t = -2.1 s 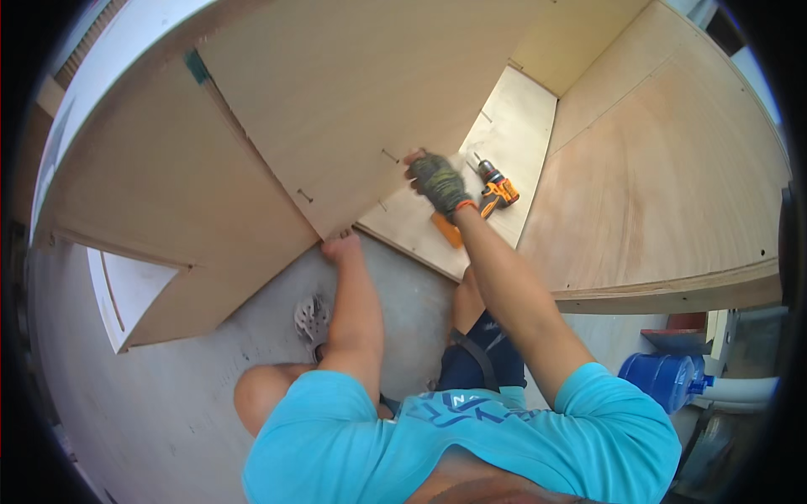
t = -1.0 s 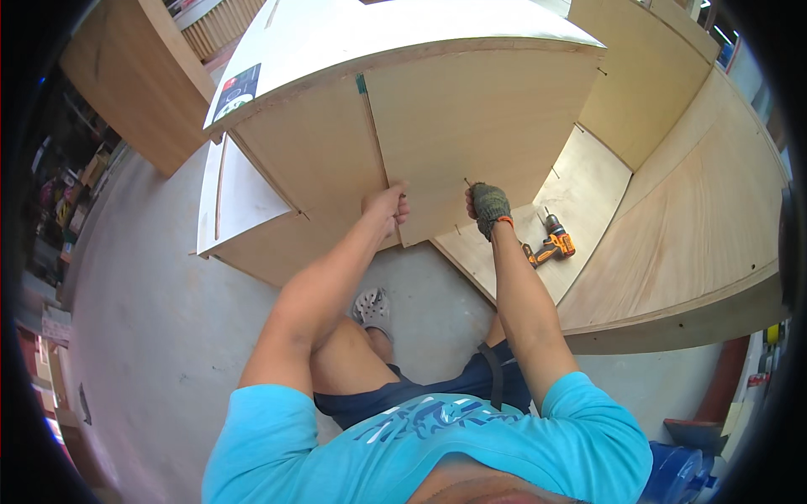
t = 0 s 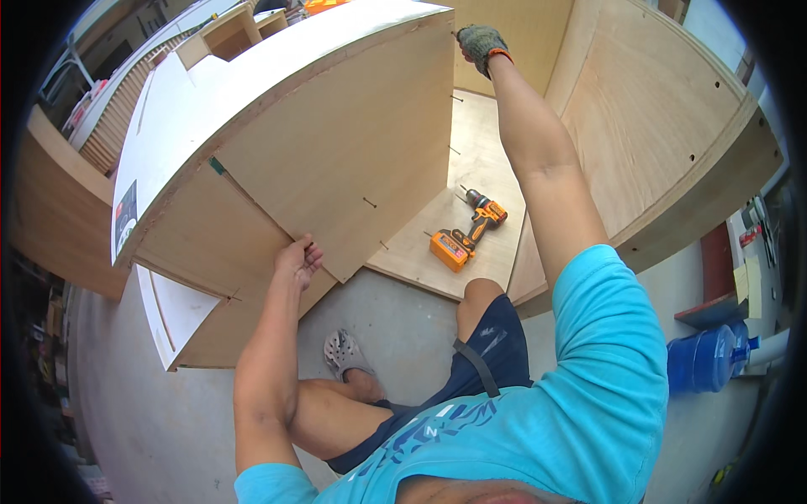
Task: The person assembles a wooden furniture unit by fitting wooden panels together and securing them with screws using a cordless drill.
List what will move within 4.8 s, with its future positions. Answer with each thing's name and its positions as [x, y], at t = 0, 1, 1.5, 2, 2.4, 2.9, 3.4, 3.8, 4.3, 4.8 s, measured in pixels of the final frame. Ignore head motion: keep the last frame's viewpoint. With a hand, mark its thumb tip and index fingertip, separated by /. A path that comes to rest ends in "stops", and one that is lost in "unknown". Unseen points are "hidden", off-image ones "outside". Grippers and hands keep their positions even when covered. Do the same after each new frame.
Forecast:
orange cordless drill: [474, 229] [462, 236] [496, 126] [501, 98] [505, 95] [511, 90] [520, 96] [519, 110] [466, 241] [440, 241]
plywood panel with protruding screws: [353, 151] [317, 168] [346, 150] [349, 147] [350, 146] [350, 148] [351, 147] [349, 150] [342, 156] [345, 150]
left hand: [307, 233]/[309, 242] [288, 256]/[287, 271] [286, 225]/[279, 240] [286, 222]/[279, 235] [287, 222]/[280, 237] [288, 222]/[281, 239] [287, 223]/[279, 234] [287, 224]/[278, 236] [299, 236]/[291, 256] [312, 230]/[315, 241]
right hand: [455, 34]/[455, 42] [455, 231]/[465, 222] [482, 94]/[486, 103] [492, 60]/[493, 72] [492, 57]/[494, 70] [495, 69]/[502, 72] [498, 73]/[504, 76] [501, 83]/[500, 86] [479, 216]/[477, 223] [411, 208]/[412, 209]

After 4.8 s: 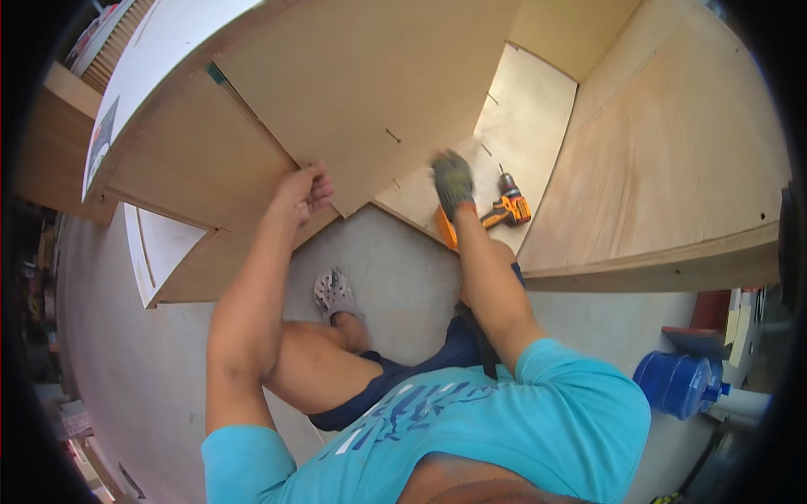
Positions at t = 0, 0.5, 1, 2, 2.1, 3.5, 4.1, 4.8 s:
plywood panel with protruding screws: [372, 78] [369, 78] [379, 83] [367, 79] [362, 81] [363, 87] [384, 84] [387, 92]
long dark screw: [393, 135] [387, 134] [433, 93] [511, 37] [509, 39] hidden hidden outside
left hand: [320, 162]/[322, 174] [321, 161]/[322, 173] [324, 162]/[329, 175] [311, 167]/[318, 172] [306, 168]/[313, 174] [320, 220]/[334, 216] [338, 219]/[342, 209] [345, 233]/[352, 222]
right hand: [434, 154]/[434, 155] [389, 141]/[396, 144] [522, 55]/[519, 58] [504, 44]/[502, 51] [501, 44]/[499, 51] [512, 5]/[513, 3] outside/[518, 5] [524, 3]/[519, 5]

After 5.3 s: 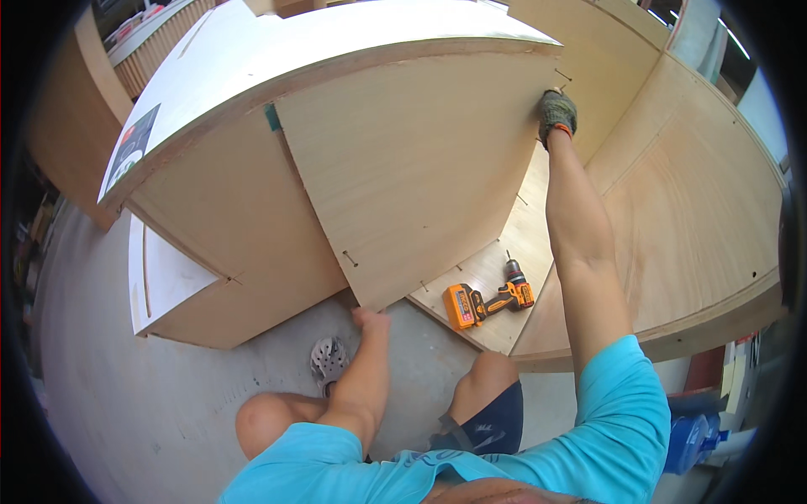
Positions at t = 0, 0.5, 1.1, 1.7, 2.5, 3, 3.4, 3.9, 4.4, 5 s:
plywood panel with protruding screws: [416, 176] [413, 174] [406, 159] [401, 158] [399, 161] [412, 160] stops
long dark screw: [564, 86] [563, 86] [556, 91] [550, 84] [534, 139] [522, 176] [439, 279] [447, 284] [451, 283] [454, 281]
left hand: [353, 304]/[359, 294] [353, 310]/[359, 300] [360, 285]/[352, 285] [344, 293]/[351, 283] [335, 279]/[343, 270] [395, 260]/[400, 264] [311, 74]/[294, 73] [329, 66]/[291, 71] [355, 11]/[319, 25] outside/[318, 8]
right hand: [551, 89]/[547, 94] [551, 89]/[547, 95] [546, 89]/[541, 95] [542, 88]/[539, 94] [536, 101]/[532, 106] [510, 183]/[505, 186] [435, 299]/[437, 297] [448, 293]/[450, 294] [455, 288]/[452, 287] [454, 290]/[450, 299]

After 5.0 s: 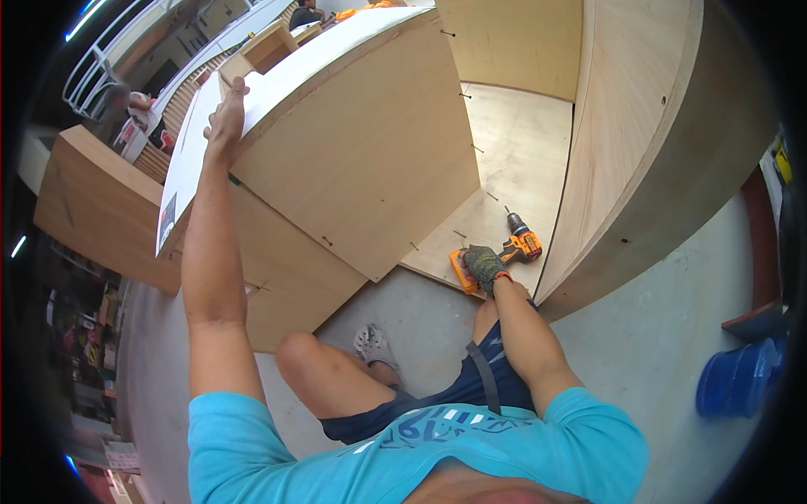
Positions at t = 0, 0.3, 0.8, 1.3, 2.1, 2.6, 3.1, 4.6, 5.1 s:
plywood panel with protruding screws: [366, 154] [366, 154] [366, 154] [366, 154] [366, 154] [366, 154] [379, 188] [381, 167] [366, 168]
long dark screw: [459, 247] [451, 248] [463, 244] [462, 244] [453, 237] [448, 233] hidden hidden hidden
left hand: [236, 79]/[244, 90] [235, 82]/[242, 93] [238, 79]/[248, 92] [239, 80]/[248, 92] [247, 85]/[240, 95] [244, 108]/[232, 108] [241, 185]/[230, 170] [212, 170]/[221, 151] unknown
right hand: [460, 254]/[459, 264] [458, 257]/[458, 263] [464, 271]/[461, 262] [461, 256]/[461, 262] [460, 257]/[460, 262] [457, 236]/[461, 236] [430, 235]/[436, 231] [424, 256]/[409, 264] [421, 256]/[407, 263]

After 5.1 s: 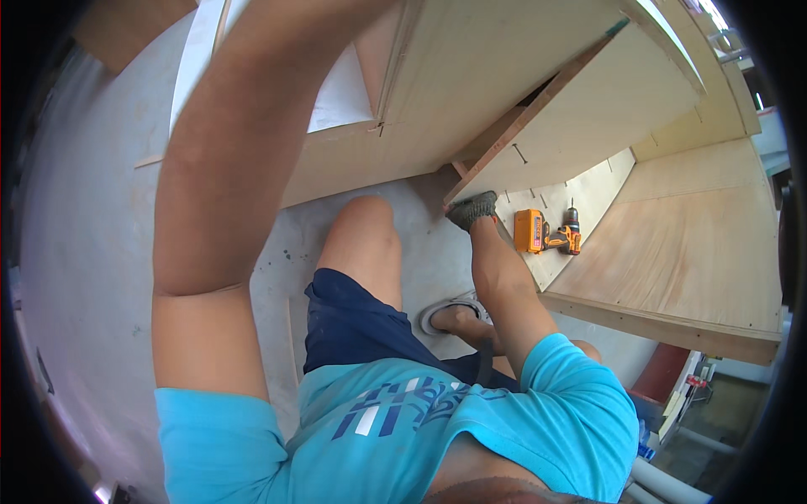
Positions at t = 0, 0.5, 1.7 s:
plywood panel with protruding screws: [586, 113] [593, 121] [572, 133]

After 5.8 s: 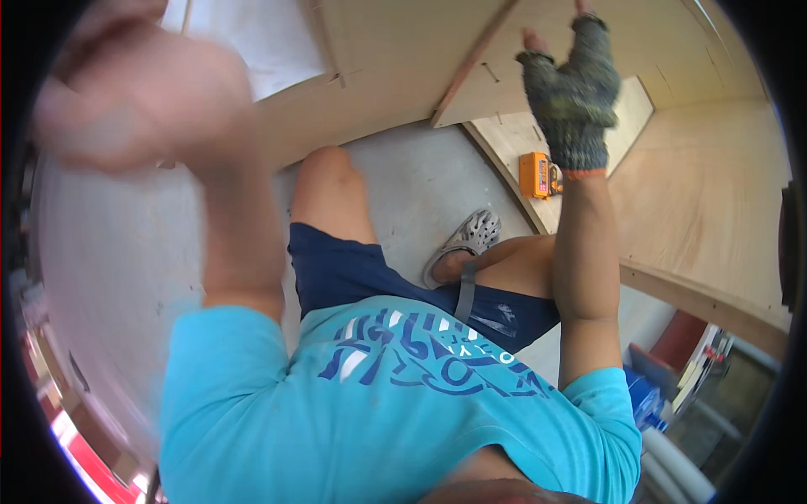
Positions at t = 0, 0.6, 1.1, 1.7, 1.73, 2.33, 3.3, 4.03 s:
plywood panel with protruding screws: [517, 57] [555, 40] [515, 40] [542, 40] [543, 41] [558, 51] [568, 28] [595, 38]
right hand: [519, 32]/outside [492, 49]/[538, 15] [500, 59]/[522, 10] [492, 48]/[516, 17] [494, 48]/[517, 16] [483, 37]/[538, 1] [465, 32]/outside [486, 29]/[539, 1]

